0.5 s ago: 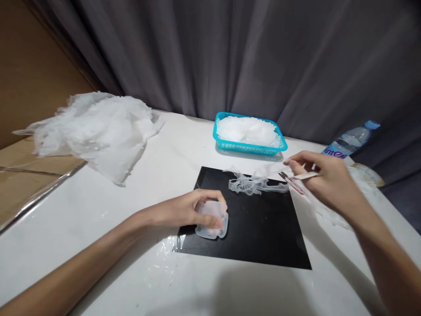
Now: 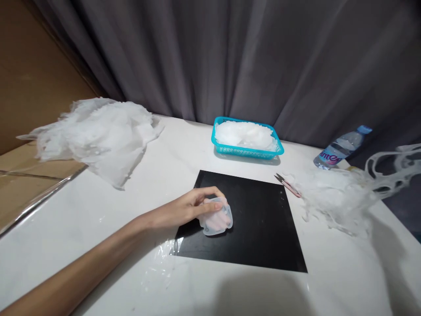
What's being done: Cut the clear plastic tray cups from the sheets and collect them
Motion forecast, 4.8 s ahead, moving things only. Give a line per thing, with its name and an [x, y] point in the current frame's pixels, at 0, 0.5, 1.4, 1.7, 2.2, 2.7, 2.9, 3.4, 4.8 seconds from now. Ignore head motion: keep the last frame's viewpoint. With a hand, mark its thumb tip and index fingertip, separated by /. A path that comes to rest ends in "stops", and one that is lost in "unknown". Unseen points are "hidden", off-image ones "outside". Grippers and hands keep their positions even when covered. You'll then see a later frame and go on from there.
white craft knife: hidden hidden [250, 195] [250, 197] [250, 198] [250, 199] [249, 199] [250, 209] [239, 212]
clear plastic tray cup: [216, 217] [218, 209] [233, 127] hidden hidden hidden hidden hidden hidden
stringy plastic offcut: [284, 190] [342, 195] hidden hidden hidden hidden hidden hidden hidden
clear molded plastic tray sheet: [117, 158] [117, 158] [117, 158] [117, 158] [98, 150] [79, 146] [89, 111] [170, 174] [197, 202]
left hand: [228, 205]/[227, 212] [224, 192]/[228, 199] [242, 124]/[235, 111] [198, 125]/[194, 114] [119, 136]/[119, 141] [73, 91]/[83, 104] [71, 67]/[81, 86] [169, 130]/[180, 129] [109, 120]/[93, 112]

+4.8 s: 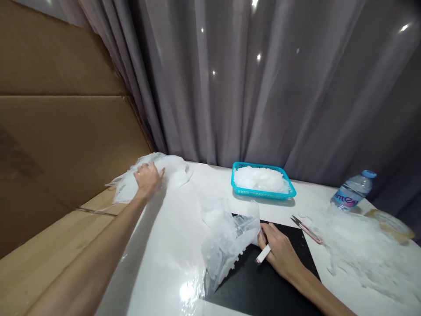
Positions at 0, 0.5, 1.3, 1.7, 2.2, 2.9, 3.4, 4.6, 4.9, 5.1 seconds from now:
white craft knife: [264, 253] [265, 255] [278, 254] [272, 250] [303, 255] [301, 228] [284, 259] [291, 232] [304, 240] [277, 229]
clear molded plastic tray sheet: [228, 239] [228, 240] [226, 239] [228, 243] [246, 245] [255, 245] [249, 256] [255, 254] [250, 252] [247, 255]
left hand: [166, 169]/[158, 164] [169, 184]/[167, 178] unknown
right hand: [261, 232]/[257, 234] [260, 233]/[259, 239] [262, 234]/[260, 219] [255, 241]/[250, 217] [304, 234]/[296, 242] [289, 211]/[276, 205] [272, 241]/[268, 242] [288, 215]/[289, 219] [308, 231]/[303, 232] [276, 228]/[272, 220]

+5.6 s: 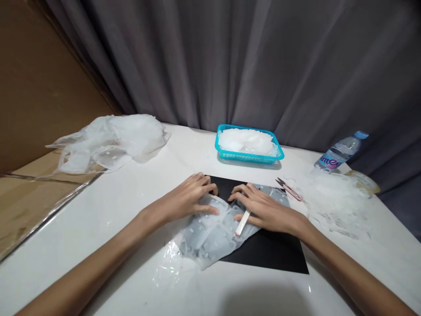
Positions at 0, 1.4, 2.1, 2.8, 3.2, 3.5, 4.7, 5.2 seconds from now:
white craft knife: [243, 222] [238, 219] [239, 207] [232, 208] [228, 224] [235, 251] [227, 245] [229, 251]
clear molded plastic tray sheet: [224, 226] [217, 221] [242, 238] [245, 242] [246, 244] [247, 244] [249, 244] [249, 241]
left hand: [220, 213]/[216, 197] [194, 192]/[189, 183] [206, 220]/[205, 214] [228, 207]/[223, 211] [229, 208]/[223, 215] [225, 209]/[216, 211] [227, 219]/[217, 224] [219, 211]/[214, 214]
right hand: [236, 218]/[233, 208] [245, 243]/[247, 221] [232, 218]/[236, 208] [231, 209]/[227, 209] [228, 216]/[235, 215] [234, 227]/[239, 231] [229, 224]/[226, 224] [232, 226]/[236, 235]

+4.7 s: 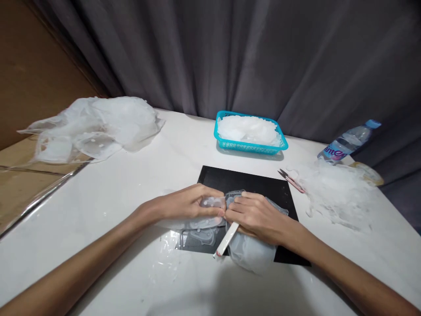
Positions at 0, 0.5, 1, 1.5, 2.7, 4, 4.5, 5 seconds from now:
white craft knife: [227, 239] [230, 247] [227, 218] [222, 229] [252, 167] [334, 178] [298, 171] [252, 175]
clear molded plastic tray sheet: [250, 239] [250, 236] [252, 236] [254, 236] [253, 195] [286, 246] [265, 225] [243, 213]
torn-off clear plastic sheet section: hidden [200, 214] [211, 214] [212, 214] [114, 125] [118, 131] stops
left hand: [228, 214]/[216, 218] [218, 205]/[212, 207] [227, 219]/[217, 217] [222, 214]/[213, 216] [147, 116]/[139, 123] [317, 170]/[297, 152] [270, 200]/[272, 192] [236, 189]/[231, 178]
right hand: [229, 218]/[225, 217] [233, 221]/[237, 229] [233, 218]/[233, 219] [228, 224]/[230, 217] [260, 164]/[255, 160] [317, 201]/[302, 178] [282, 172]/[278, 166] [258, 173]/[252, 169]

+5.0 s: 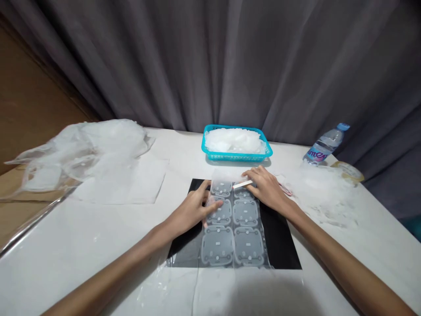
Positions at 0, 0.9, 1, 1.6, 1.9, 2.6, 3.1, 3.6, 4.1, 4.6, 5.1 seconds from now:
white craft knife: [242, 184] [253, 205] [253, 206] [252, 212] [251, 217] [251, 229] [287, 166] [279, 182] [254, 207] [262, 226] [254, 213]
clear plastic tray cup: [222, 187] [222, 187] [222, 187] [222, 187] [222, 187] [222, 187] [249, 165] [215, 195] [214, 204] [211, 199] [210, 197]
left hand: [225, 201]/[220, 190] [227, 218]/[227, 193] [228, 218]/[227, 192] [229, 218]/[226, 192] [229, 218]/[225, 192] [225, 206]/[224, 186] [221, 209]/[222, 185] [224, 195]/[219, 198] [225, 193]/[224, 197] [224, 202]/[218, 190] [223, 202]/[216, 189]
right hand: [247, 182]/[242, 179] [229, 210]/[229, 211] [229, 210]/[228, 210] [229, 212]/[228, 214] [230, 214]/[226, 216] [231, 211]/[222, 202] [263, 156]/[260, 158] [245, 171]/[236, 173] [231, 197]/[224, 197] [237, 196]/[230, 198] [227, 204]/[227, 208]

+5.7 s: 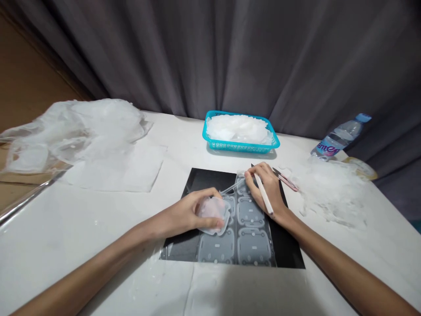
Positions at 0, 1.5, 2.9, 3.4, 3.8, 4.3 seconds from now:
white craft knife: [263, 192] [266, 198] [261, 190] [261, 191] [268, 185] [286, 203]
clear plastic tray cup: [214, 214] [222, 200] [215, 168] [218, 125] hidden hidden
left hand: [227, 223]/[221, 210] [223, 192]/[225, 191] [183, 138]/[218, 152] [227, 122]/[222, 112] [244, 207]/[241, 191] [248, 217]/[255, 198]
right hand: [248, 172]/[246, 177] [242, 179]/[237, 187] [242, 172]/[237, 183] [243, 170]/[235, 178] [248, 173]/[247, 173] [262, 200]/[258, 200]

